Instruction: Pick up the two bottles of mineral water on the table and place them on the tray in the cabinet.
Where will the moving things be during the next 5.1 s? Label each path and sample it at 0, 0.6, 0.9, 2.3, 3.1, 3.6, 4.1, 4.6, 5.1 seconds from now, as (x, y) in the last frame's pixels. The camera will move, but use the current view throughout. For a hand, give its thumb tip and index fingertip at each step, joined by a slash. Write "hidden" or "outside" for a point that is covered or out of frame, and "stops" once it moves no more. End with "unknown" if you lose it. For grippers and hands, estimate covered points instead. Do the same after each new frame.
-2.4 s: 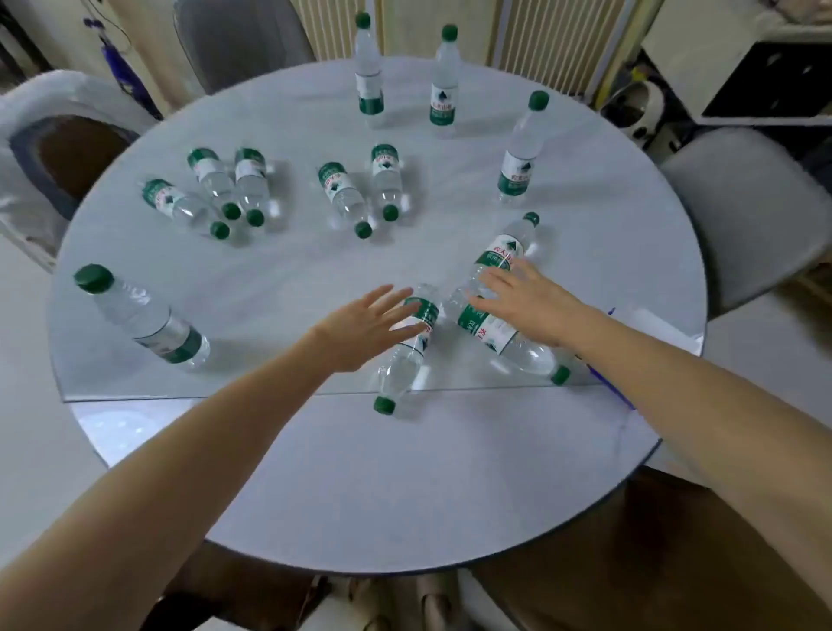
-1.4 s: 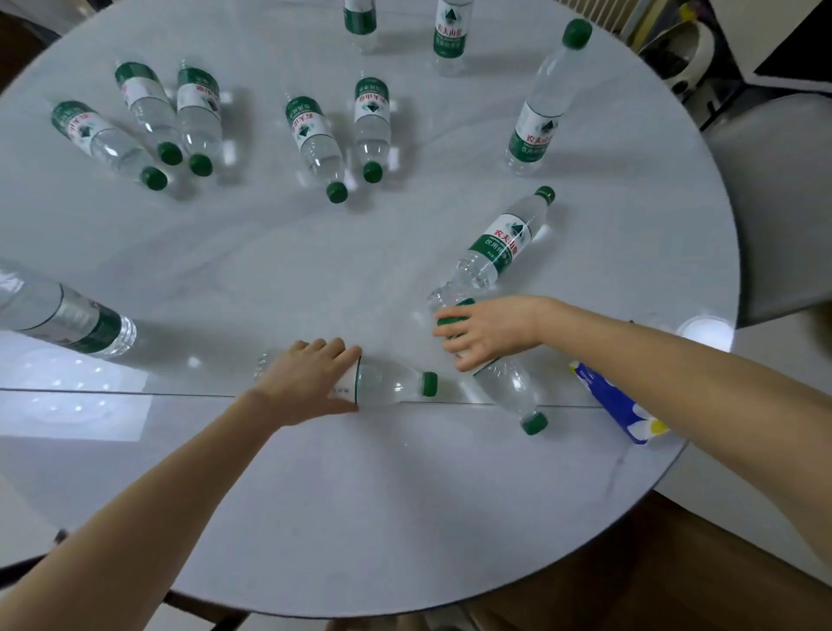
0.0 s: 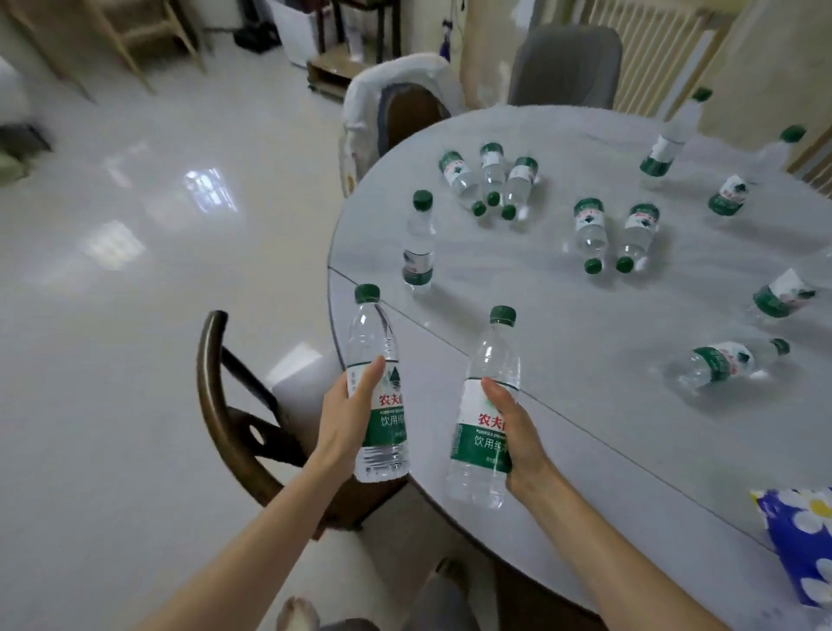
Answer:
green-capped water bottle: (374, 388) outside outside outside outside outside outside outside outside
green-capped water bottle: (486, 410) (37, 427) outside outside outside outside outside outside outside
left hand: (383, 361)/(390, 372) outside outside outside outside outside outside outside outside
right hand: (475, 387)/(468, 398) outside/(27, 417) outside outside outside outside outside outside outside

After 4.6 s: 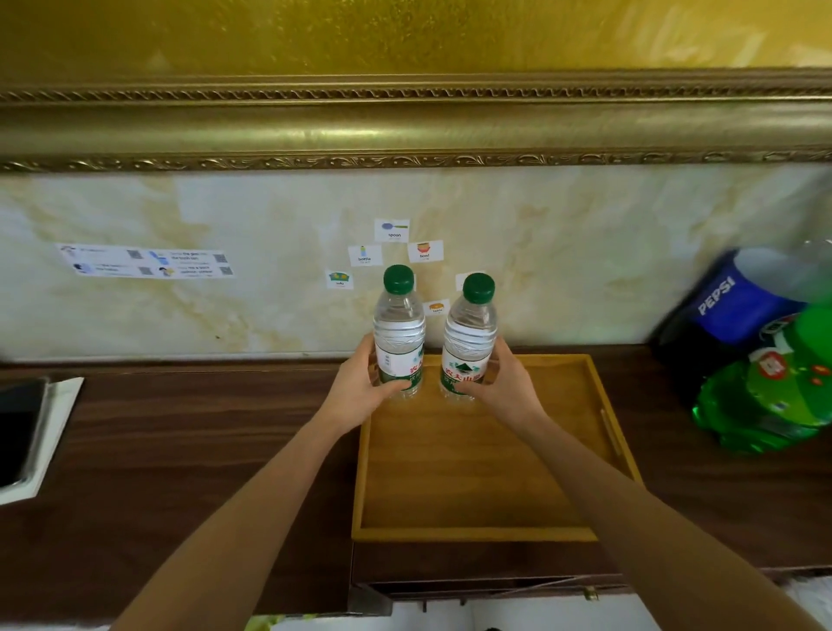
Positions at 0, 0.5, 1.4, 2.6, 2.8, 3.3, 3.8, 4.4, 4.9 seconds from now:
green-capped water bottle: (469, 338) (448, 338) hidden hidden hidden hidden hidden hidden hidden
left hand: (409, 385)/(392, 332) (408, 386)/(392, 333) outside unknown
right hand: (453, 385)/(475, 337) (436, 386)/(457, 343) outside unknown

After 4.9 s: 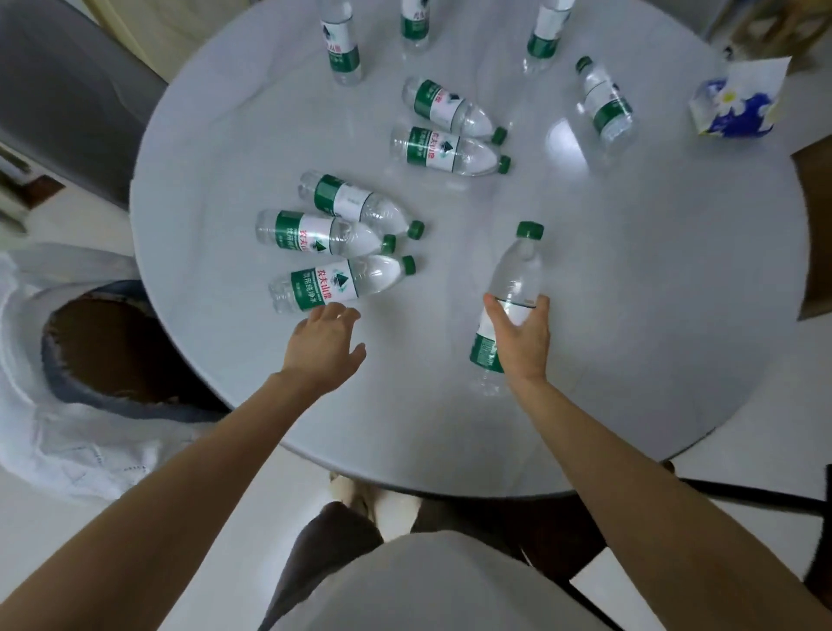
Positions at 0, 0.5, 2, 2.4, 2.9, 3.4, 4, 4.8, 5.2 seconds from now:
green-capped water bottle: (338, 282) (343, 280) outside hidden hidden hidden hidden hidden hidden
green-capped water bottle: (507, 310) (427, 302) outside hidden hidden hidden hidden hidden hidden
left hand: (363, 339)/(354, 309) (346, 298)/(337, 255) outside unknown
right hand: (485, 296)/(514, 300) (413, 283)/(437, 289) outside unknown

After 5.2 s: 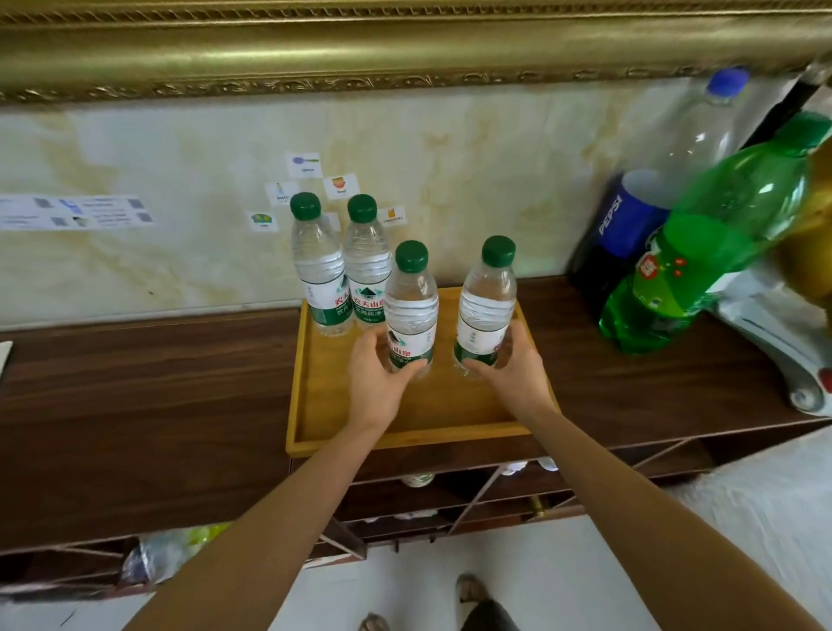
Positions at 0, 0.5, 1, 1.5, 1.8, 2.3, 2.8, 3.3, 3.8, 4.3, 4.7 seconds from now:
green-capped water bottle: (411, 312) (415, 274) (415, 260) (415, 261) (415, 261) (415, 261) (415, 261) hidden hidden hidden hidden
green-capped water bottle: (485, 310) (504, 283) (505, 283) (495, 274) (467, 257) (466, 253) (452, 276) hidden hidden hidden hidden
left hand: (429, 360)/(396, 327) (431, 321)/(397, 301) (414, 313)/(398, 306) (429, 367)/(400, 335) (427, 377)/(402, 339) (426, 379)/(402, 340) (191, 520)/(164, 489) unknown
right hand: (464, 363)/(489, 321) (480, 343)/(500, 298) (483, 342)/(502, 297) (472, 333)/(493, 294) (450, 317)/(471, 281) (449, 315)/(470, 277) (260, 463)/(255, 424) outside unknown

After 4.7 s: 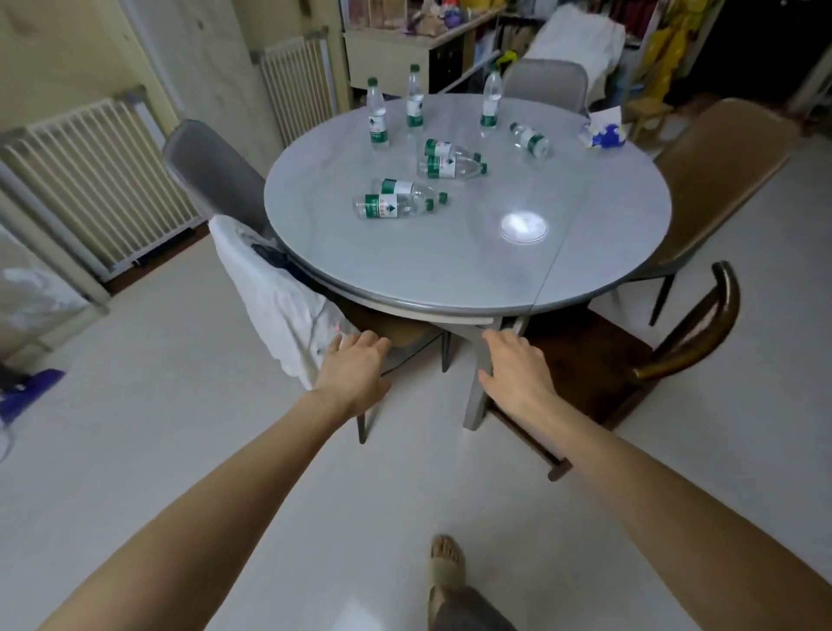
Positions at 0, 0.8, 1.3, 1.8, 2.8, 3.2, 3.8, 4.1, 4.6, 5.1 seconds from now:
green-capped water bottle: (393, 207) (393, 207) (395, 205) (367, 219) (368, 223) (368, 223) (425, 219) (481, 279) outside hidden
green-capped water bottle: (408, 191) (408, 191) (399, 187) (407, 197) (428, 216) (433, 213) (470, 246) (505, 339) outside hidden
left hand: (390, 375)/(389, 346) (383, 202)/(378, 177) (391, 210)/(387, 194) (365, 221)/(358, 214) (371, 225)/(356, 222) (372, 218)/(359, 223) (426, 215)/(424, 216) (483, 277)/(484, 276) outside unknown
right hand: (480, 366)/(484, 339) (431, 188)/(435, 176) (405, 185)/(406, 178) (401, 201)/(395, 189) (408, 203)/(440, 213) (421, 207)/(433, 208) (460, 228)/(472, 233) (501, 312)/(516, 321) outside unknown

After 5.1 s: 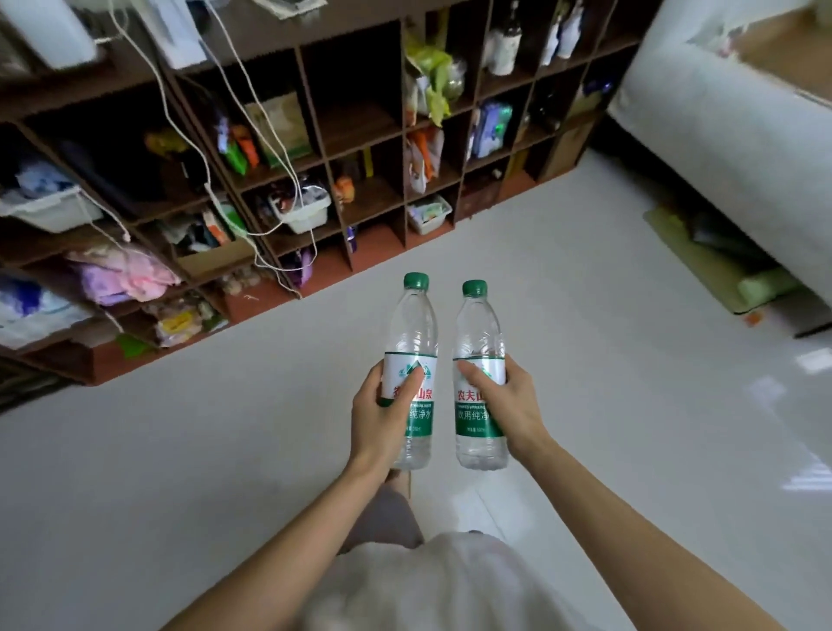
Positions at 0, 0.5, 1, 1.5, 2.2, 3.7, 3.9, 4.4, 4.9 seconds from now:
green-capped water bottle: (410, 373) (478, 167) (506, 31) outside outside outside outside outside outside
green-capped water bottle: (480, 377) (554, 116) outside outside outside outside outside outside hidden
left hand: (420, 372)/(414, 368) (499, 124)/(491, 124) outside outside outside outside outside outside (432, 35)/(418, 41)
right hand: (459, 365)/(468, 361) (538, 129)/(546, 130) outside outside outside outside outside outside (431, 20)/(419, 16)

